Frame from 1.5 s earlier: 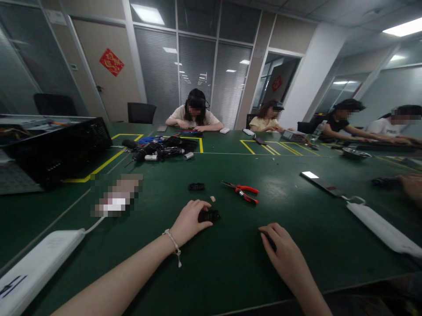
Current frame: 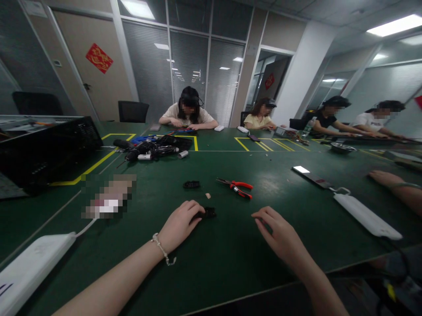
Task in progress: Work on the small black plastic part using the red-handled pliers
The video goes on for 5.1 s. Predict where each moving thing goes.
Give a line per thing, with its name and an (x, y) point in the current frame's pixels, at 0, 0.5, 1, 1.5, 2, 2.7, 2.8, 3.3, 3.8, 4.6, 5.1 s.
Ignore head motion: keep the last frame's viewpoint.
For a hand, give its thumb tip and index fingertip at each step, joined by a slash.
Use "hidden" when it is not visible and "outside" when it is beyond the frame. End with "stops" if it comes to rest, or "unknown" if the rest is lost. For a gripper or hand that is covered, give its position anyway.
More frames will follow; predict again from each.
red-handled pliers: (235, 187) (235, 186) (237, 188) (239, 185) (244, 180) (225, 207) stops
left hand: (199, 219)/(205, 213) (195, 216)/(200, 211) (196, 220)/(202, 213) (197, 219)/(203, 210) (200, 221)/(201, 201) (202, 224)/(206, 209) stops
right hand: (259, 221)/(252, 218) (235, 193)/(235, 181) (242, 194)/(236, 180) (245, 191)/(241, 183) (245, 185)/(244, 174) (230, 205)/(221, 198) (230, 205)/(222, 199) (225, 209)/(223, 202) stops

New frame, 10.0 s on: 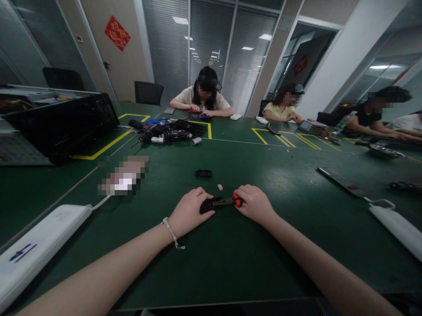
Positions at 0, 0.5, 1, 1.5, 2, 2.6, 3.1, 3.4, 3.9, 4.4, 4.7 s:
red-handled pliers: (237, 200) (237, 200) (238, 200) (237, 200) (237, 200) (237, 200) (237, 201) (238, 201) (241, 200) (242, 196) (243, 192)
right hand: (237, 202)/(235, 197) (238, 202)/(235, 197) (239, 202)/(236, 197) (238, 202)/(234, 196) (238, 202)/(234, 195) (239, 203)/(234, 195) (238, 203)/(235, 196) (239, 202)/(237, 197) (240, 203)/(239, 199) (242, 200)/(241, 195) (239, 198)/(241, 188)

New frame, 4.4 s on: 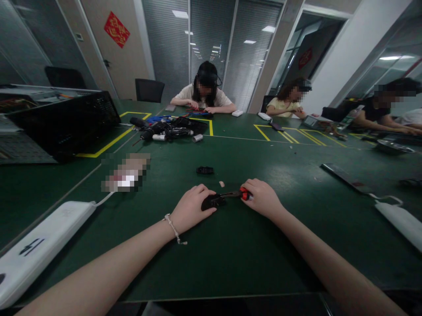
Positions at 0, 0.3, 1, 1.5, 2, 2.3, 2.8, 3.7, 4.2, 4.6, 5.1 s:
red-handled pliers: (243, 193) (245, 188) (247, 191) (247, 191) (247, 191) (247, 191) (247, 191) (247, 191) (247, 189) (252, 185) (238, 197)
right hand: (244, 196)/(242, 192) (241, 195)/(242, 184) (225, 209)/(219, 202) (221, 207)/(219, 206) (224, 204)/(219, 205) (224, 203)/(219, 204) (224, 203)/(219, 204) (226, 202)/(220, 194) (249, 198)/(244, 184) (254, 191)/(250, 181) (240, 199)/(235, 192)

